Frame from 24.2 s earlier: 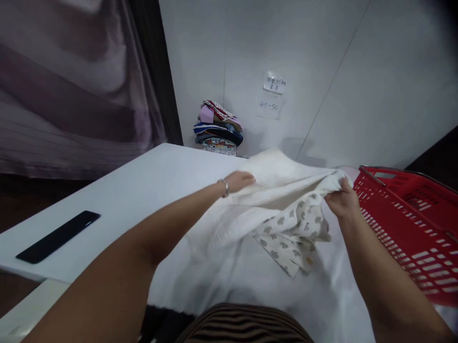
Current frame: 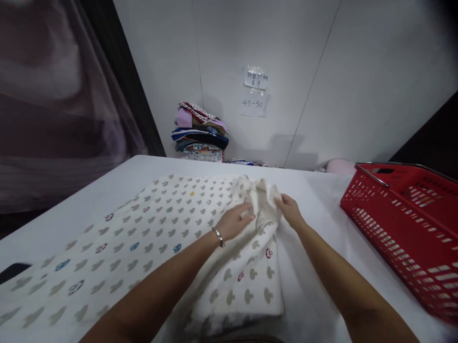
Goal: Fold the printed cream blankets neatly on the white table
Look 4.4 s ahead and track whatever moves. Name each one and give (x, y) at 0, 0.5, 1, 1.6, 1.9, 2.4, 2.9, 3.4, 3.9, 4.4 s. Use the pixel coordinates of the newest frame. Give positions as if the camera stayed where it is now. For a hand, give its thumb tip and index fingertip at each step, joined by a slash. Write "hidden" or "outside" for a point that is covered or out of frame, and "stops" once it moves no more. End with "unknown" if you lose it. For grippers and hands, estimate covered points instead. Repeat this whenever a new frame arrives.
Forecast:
left hand: (247, 213)/(250, 203) (256, 215)/(255, 213) (260, 205)/(262, 201) (266, 225)/(268, 214) (269, 224)/(269, 219) (269, 223)/(269, 212) (270, 223)/(270, 211) (269, 224)/(269, 211) (269, 223)/(270, 211) (272, 226)/(273, 214)
right hand: (275, 199)/(274, 199) (278, 214)/(275, 216) (276, 215)/(272, 212) (274, 218)/(271, 218) (273, 219)/(270, 218) (272, 221)/(269, 217) (273, 220)/(269, 218) (273, 219)/(269, 214) (274, 220)/(270, 212) (273, 219)/(273, 207)

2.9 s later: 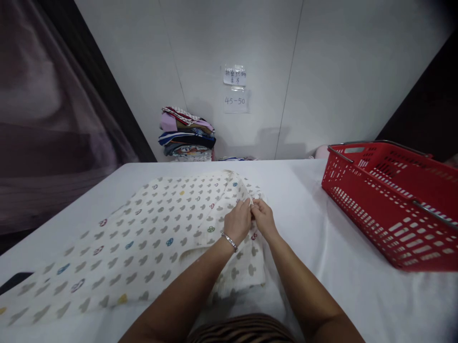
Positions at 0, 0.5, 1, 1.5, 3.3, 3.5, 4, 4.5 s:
cream mushroom-print blanket: (170, 236) (170, 237) (170, 236) (170, 238) (212, 230) (212, 225) (214, 219) (215, 218)
left hand: (249, 209)/(250, 199) (249, 210)/(250, 199) (249, 209)/(250, 198) (252, 211)/(253, 201) (217, 202)/(216, 196) (214, 198)/(213, 193) (214, 176)/(216, 176) (212, 168)/(213, 169)
right hand: (252, 206)/(249, 205) (252, 205)/(249, 201) (253, 206)/(251, 200) (251, 204)/(253, 195) (287, 153)/(287, 151) (283, 166)/(286, 162) (262, 172)/(258, 170) (253, 168)/(252, 168)

